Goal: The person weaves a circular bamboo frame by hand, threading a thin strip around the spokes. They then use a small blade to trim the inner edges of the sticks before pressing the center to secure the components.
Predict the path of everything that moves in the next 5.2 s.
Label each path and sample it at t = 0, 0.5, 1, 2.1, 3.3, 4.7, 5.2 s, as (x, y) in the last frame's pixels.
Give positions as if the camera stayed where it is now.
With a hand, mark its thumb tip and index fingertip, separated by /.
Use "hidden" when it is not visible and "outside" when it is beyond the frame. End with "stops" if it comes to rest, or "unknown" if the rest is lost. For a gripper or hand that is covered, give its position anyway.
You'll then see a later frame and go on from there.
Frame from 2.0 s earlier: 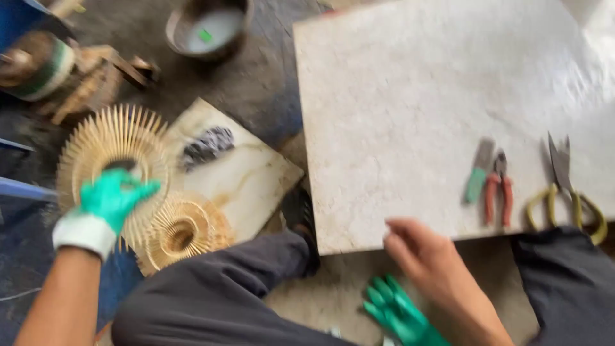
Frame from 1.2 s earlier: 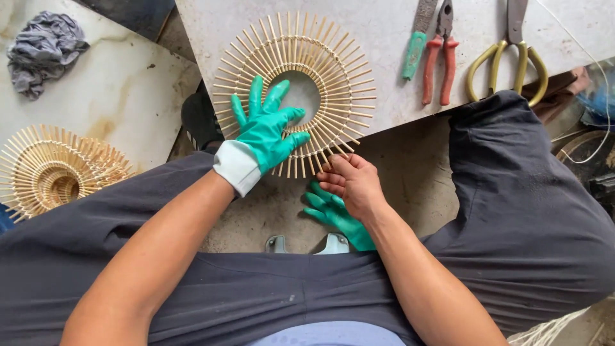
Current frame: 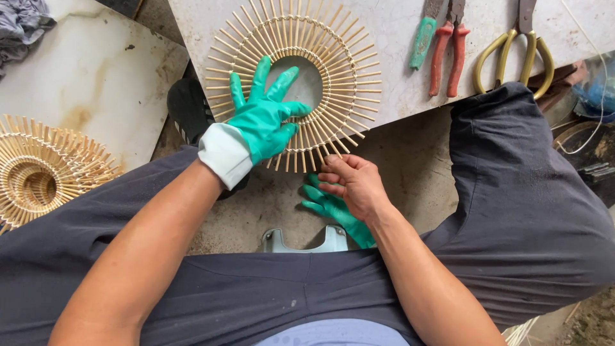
circular woven bamboo spoke frame: (294, 85) (294, 87) (295, 87) (296, 89) (301, 87) (297, 141) (303, 139)
left hand: (295, 132)/(307, 116) (307, 136)/(308, 118) (304, 137)/(307, 120) (308, 139)/(308, 124) (310, 136)/(317, 113) (334, 104)/(344, 83) (347, 103)/(356, 80)
right hand: (331, 159)/(330, 166) (331, 159)/(329, 165) (331, 159)/(328, 164) (329, 163)/(328, 166) (336, 158)/(334, 164) (329, 197)/(332, 202) (331, 195)/(333, 200)

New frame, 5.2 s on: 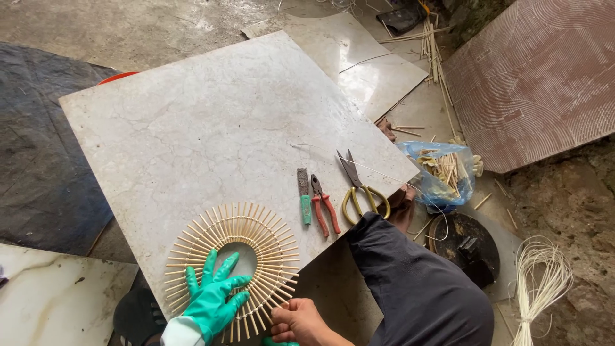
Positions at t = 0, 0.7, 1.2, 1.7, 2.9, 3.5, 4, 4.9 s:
circular woven bamboo spoke frame: (234, 266) (233, 227) (232, 232) (228, 234) (229, 232) stops
left hand: (259, 230)/(261, 213) (248, 264)/(248, 252) (246, 267)/(246, 255) (245, 269)/(245, 249) stops
right hand: (273, 309)/(276, 313) (279, 275)/(281, 281) (267, 286)/(268, 291) (271, 278)/(272, 287) (274, 280)/(275, 286) (275, 278)/(274, 285) (277, 277)/(275, 283) (272, 282)/(272, 288)

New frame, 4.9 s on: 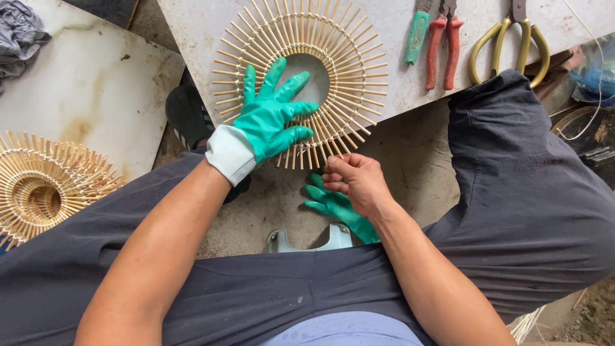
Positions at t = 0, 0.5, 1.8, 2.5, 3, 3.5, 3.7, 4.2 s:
circular woven bamboo spoke frame: (300, 82) (297, 82) (291, 84) (287, 86) (286, 83) stops

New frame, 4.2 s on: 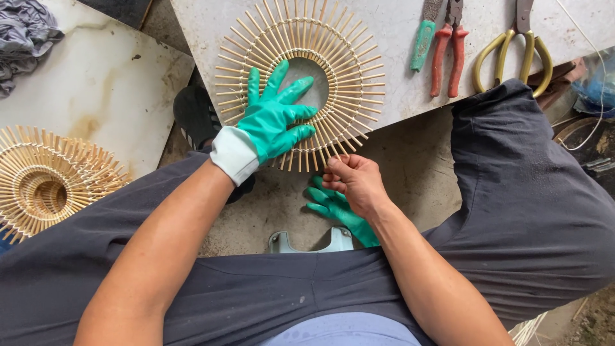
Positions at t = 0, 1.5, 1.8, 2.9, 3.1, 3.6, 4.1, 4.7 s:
right hand: (332, 160)/(331, 164) (339, 155)/(335, 161) (335, 157)/(330, 164) (338, 153)/(336, 160) (345, 155)/(340, 161) (336, 156)/(334, 159) stops

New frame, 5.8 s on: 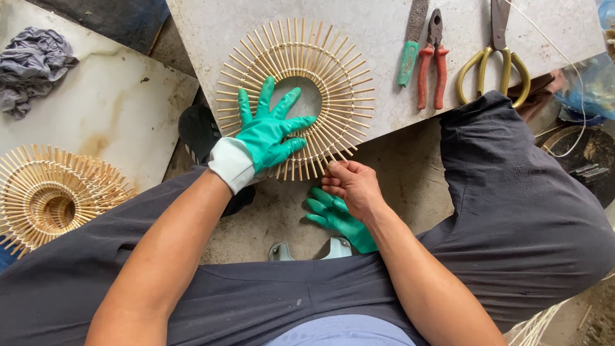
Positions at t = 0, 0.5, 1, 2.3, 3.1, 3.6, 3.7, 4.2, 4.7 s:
circular woven bamboo spoke frame: (295, 101) (299, 101) (300, 94) (296, 99) (293, 103) (304, 124) (304, 124) (290, 119) (291, 126)
small blade with green handle: (412, 42) (412, 42) (412, 42) (412, 42) (412, 42) (419, 68) (414, 55) (390, 22) (292, 104)
left hand: (303, 147)/(311, 124) (292, 143)/(306, 128) (305, 143)/(313, 123) (308, 143)/(312, 122) (308, 141)/(300, 128) (224, 95)/(208, 44) (234, 96)/(212, 39) (262, 100)/(229, 31) (268, 105)/(233, 36)
right hand: (332, 163)/(331, 168) (332, 165)/(331, 171) (329, 165)/(328, 171) (334, 163)/(335, 170) outside (416, 73)/(441, 66) (421, 61)/(438, 61) (409, 36)/(421, 35) (289, 102)/(294, 113)

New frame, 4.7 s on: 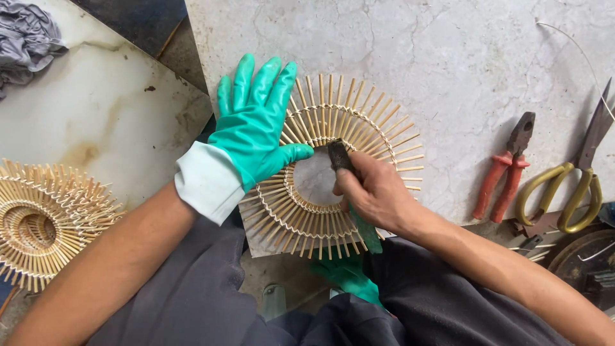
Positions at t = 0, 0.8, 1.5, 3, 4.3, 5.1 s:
small blade with green handle: (354, 196) (354, 193) (365, 182) (350, 196) (352, 200) (349, 192)
left hand: (310, 156)/(288, 65) (311, 156)/(295, 71) (304, 161)/(276, 69) (307, 161)/(292, 73) (303, 162)/(282, 72) (305, 165)/(272, 73)
right hand: (340, 168)/(341, 177) (335, 167)/(339, 183) (346, 159)/(347, 171) (332, 169)/(334, 185) (334, 179)/(340, 191) (328, 166)/(333, 184)

